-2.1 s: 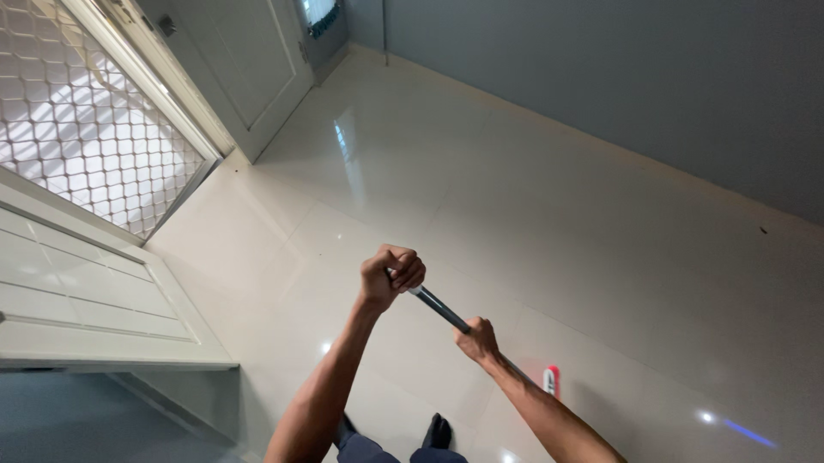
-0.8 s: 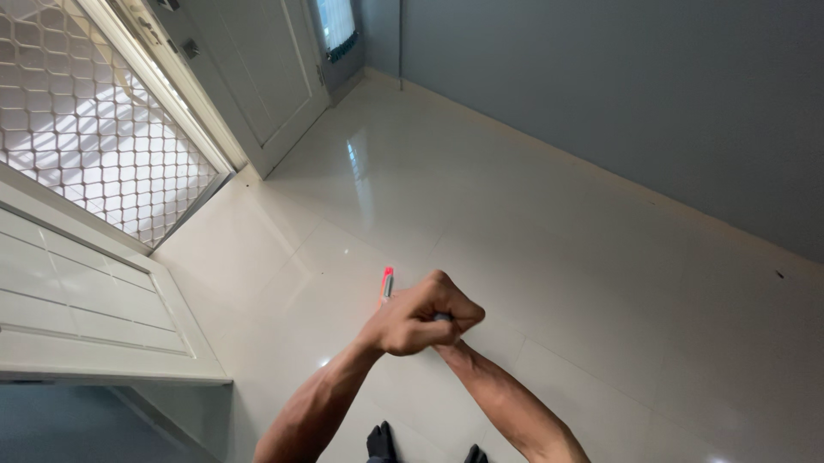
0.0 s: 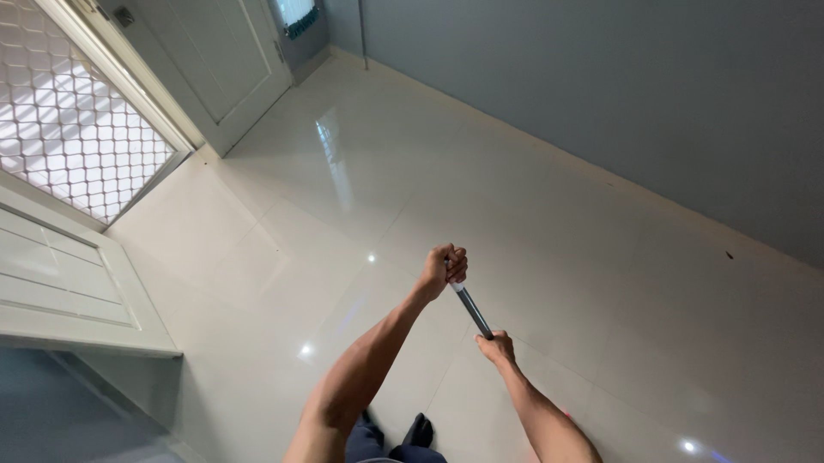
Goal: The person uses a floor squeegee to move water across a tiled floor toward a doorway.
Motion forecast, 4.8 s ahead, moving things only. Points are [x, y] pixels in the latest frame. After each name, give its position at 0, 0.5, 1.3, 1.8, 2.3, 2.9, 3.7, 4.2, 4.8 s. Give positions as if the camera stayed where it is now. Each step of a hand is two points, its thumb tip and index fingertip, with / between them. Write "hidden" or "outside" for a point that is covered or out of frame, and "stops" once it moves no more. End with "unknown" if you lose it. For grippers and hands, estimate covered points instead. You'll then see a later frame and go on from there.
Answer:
red floor squeegee with gray handle: [484, 329] [384, 285] [466, 287] [563, 360] [435, 319] [387, 326] [486, 394] [327, 411] [446, 394]
left hand: [453, 255]/[443, 262] [370, 239]/[350, 240] [455, 220]/[442, 230] [541, 305]/[528, 311] [415, 279]/[395, 278] [389, 304]/[366, 305] [473, 326]/[458, 338] [342, 395]/[323, 380] [433, 365]/[416, 371]
right hand: [475, 334]/[483, 347] [372, 279]/[390, 299] [451, 293]/[465, 308] [547, 363]/[559, 375] [416, 310]/[432, 326] [373, 309]/[387, 327] [465, 386]/[484, 404] [317, 354]/[337, 362] [426, 366]/[440, 389]

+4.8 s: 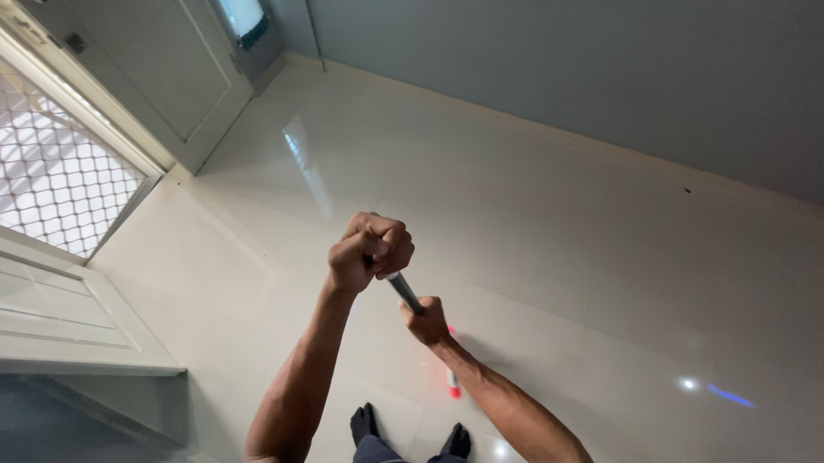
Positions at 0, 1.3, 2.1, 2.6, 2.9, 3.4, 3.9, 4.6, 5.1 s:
red floor squeegee with gray handle: [415, 305] [332, 286] [560, 286] [505, 248] [458, 206] [420, 227] [586, 277] [534, 242] [528, 231]
left hand: [381, 247]/[370, 258] [392, 308]/[376, 298] [527, 231]/[519, 244] [498, 206]/[484, 212] [483, 221]/[484, 224] [500, 212]/[483, 210] [557, 228]/[547, 238] [559, 200]/[542, 201] [634, 227]/[615, 222]
right hand: [402, 302]/[418, 320] [339, 292]/[350, 300] [543, 288]/[550, 301] [480, 252]/[486, 264] [428, 244]/[437, 249] [418, 241]/[413, 246] [565, 284]/[571, 295] [496, 248]/[512, 263] [487, 238]/[498, 242]

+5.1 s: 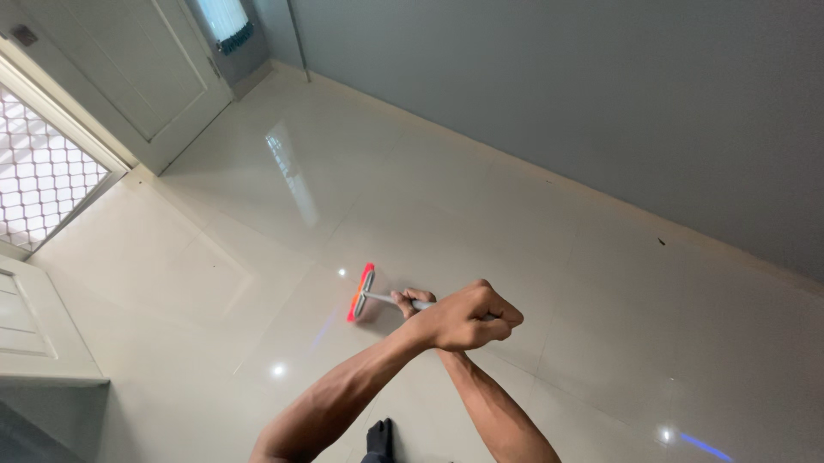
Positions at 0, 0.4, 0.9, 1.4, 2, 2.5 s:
red floor squeegee with gray handle: [417, 304] [500, 327] [532, 364] [379, 368] [397, 359] [487, 421]
left hand: [491, 327]/[473, 319] [490, 274]/[474, 280] [507, 314]/[494, 321] [402, 328]/[386, 324] [371, 326]/[357, 330] [444, 374]/[429, 383]
right hand: [395, 298]/[408, 302] [485, 328]/[496, 346] [511, 371]/[528, 379] [374, 325]/[387, 341] [389, 348]/[402, 363] [477, 418]/[484, 428]

